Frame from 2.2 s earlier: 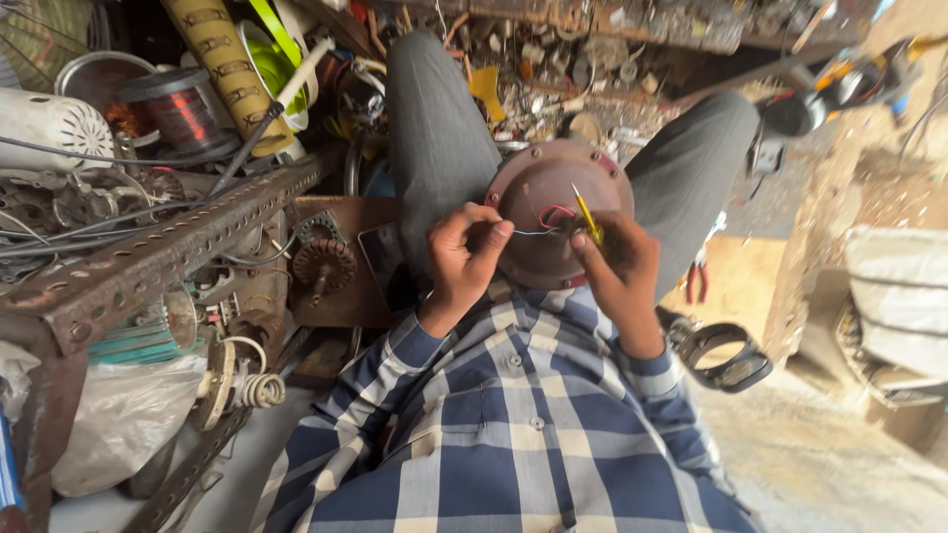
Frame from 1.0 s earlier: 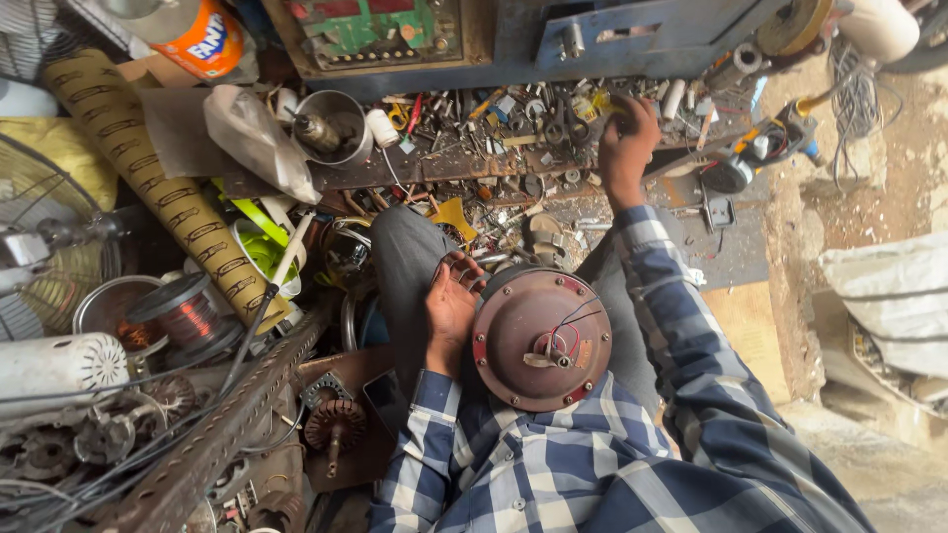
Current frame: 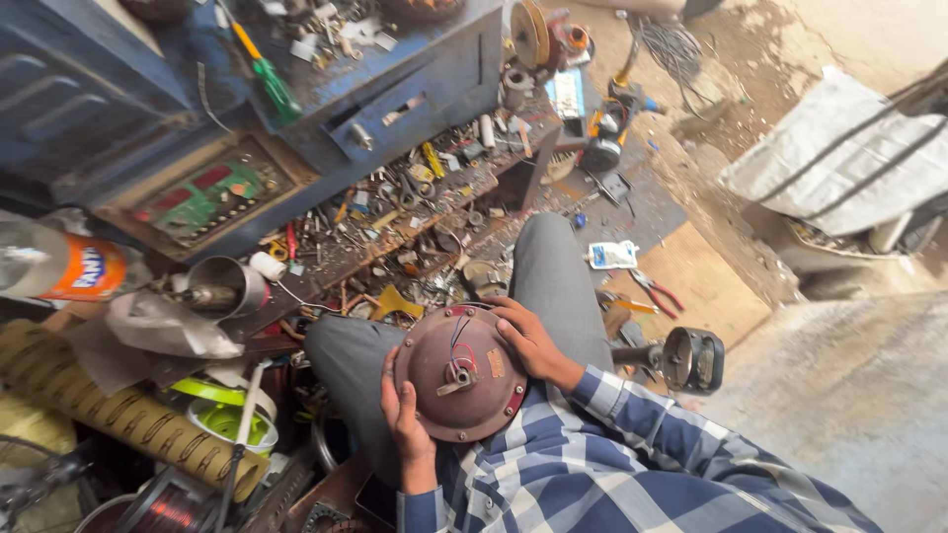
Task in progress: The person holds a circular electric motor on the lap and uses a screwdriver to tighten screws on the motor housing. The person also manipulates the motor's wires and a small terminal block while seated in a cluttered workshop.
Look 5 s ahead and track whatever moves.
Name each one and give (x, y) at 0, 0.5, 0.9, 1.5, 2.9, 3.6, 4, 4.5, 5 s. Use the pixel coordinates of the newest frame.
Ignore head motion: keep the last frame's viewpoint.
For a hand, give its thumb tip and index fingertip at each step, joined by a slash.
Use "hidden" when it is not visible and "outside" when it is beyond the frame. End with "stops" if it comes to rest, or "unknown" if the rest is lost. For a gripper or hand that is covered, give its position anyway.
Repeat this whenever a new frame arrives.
round maroon fan motor with wires: (459, 373) (464, 372) (480, 372) stops
left hand: (406, 382)/(397, 349) (409, 380)/(399, 351) (417, 383)/(408, 356) (477, 412)/(466, 396) (450, 500)/(441, 492) (433, 493)/(426, 488) (430, 479)/(424, 474) (456, 375)/(445, 365) (455, 381)/(449, 374)
right hand: (500, 324)/(485, 316) (506, 318)/(490, 312) (523, 315)/(506, 305) (526, 311)/(508, 306) (519, 317)/(505, 311) (521, 378)/(493, 366) (517, 368)/(506, 359) (501, 396)/(486, 371) (497, 394)/(482, 367)

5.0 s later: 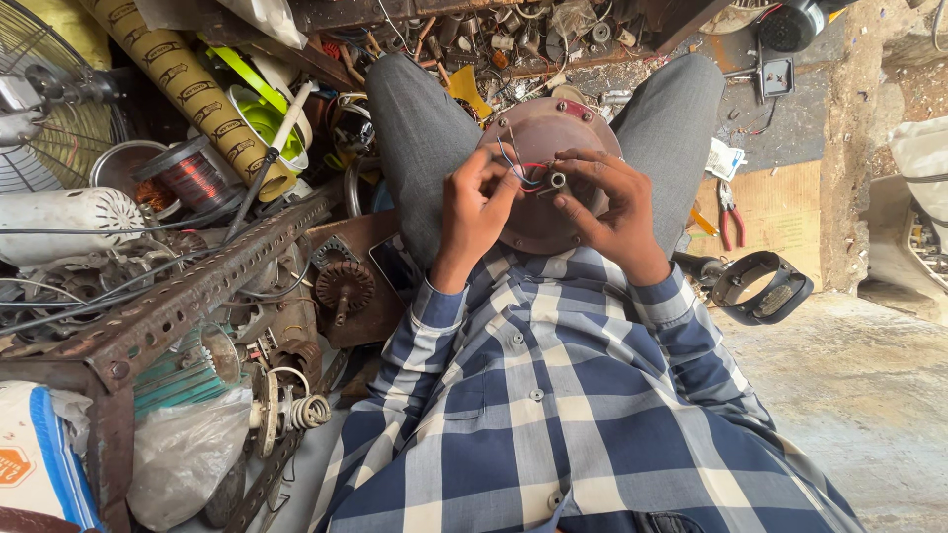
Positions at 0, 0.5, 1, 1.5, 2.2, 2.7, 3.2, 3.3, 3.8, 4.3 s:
round maroon fan motor with wires: (550, 176) (544, 176) (536, 176) (531, 176) (529, 184) (527, 182) (526, 183) (527, 182) (526, 178) (523, 185)
left hand: (519, 168)/(516, 157) (514, 184)/(504, 156) (514, 187)/(507, 175) (514, 187)/(501, 170) (499, 188)/(481, 157) (491, 175)/(497, 156) (518, 164)/(518, 153) (519, 170)/(522, 159) (498, 174)/(498, 153) (510, 167)/(489, 142)
right hand: (558, 201)/(560, 164) (554, 200)/(556, 166) (552, 199)/(553, 168) (547, 199)/(548, 166) (530, 164)/(516, 153) (536, 169)/(531, 158) (536, 170)/(533, 160) (536, 169)/(533, 160) (534, 166)/(532, 155) (509, 183)/(504, 164)

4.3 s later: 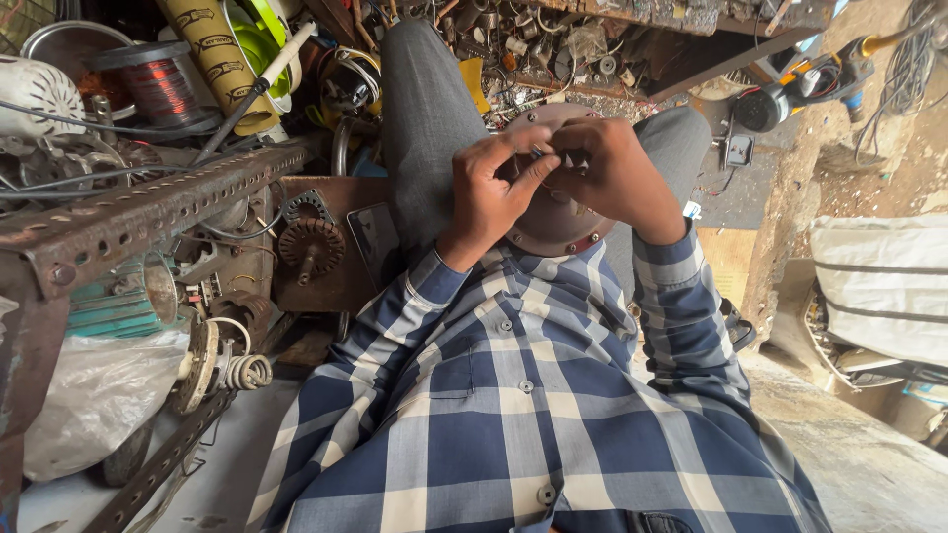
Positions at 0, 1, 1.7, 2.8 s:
round maroon fan motor with wires: (558, 179) (548, 174) (537, 173) (528, 180)
left hand: (549, 159)/(539, 128) (544, 179)/(547, 134) (511, 170)/(511, 163) (518, 194)/(500, 164)
right hand: (546, 174)/(547, 154) (550, 184)/(540, 162) (542, 187)/(544, 167) (553, 202)/(556, 182)

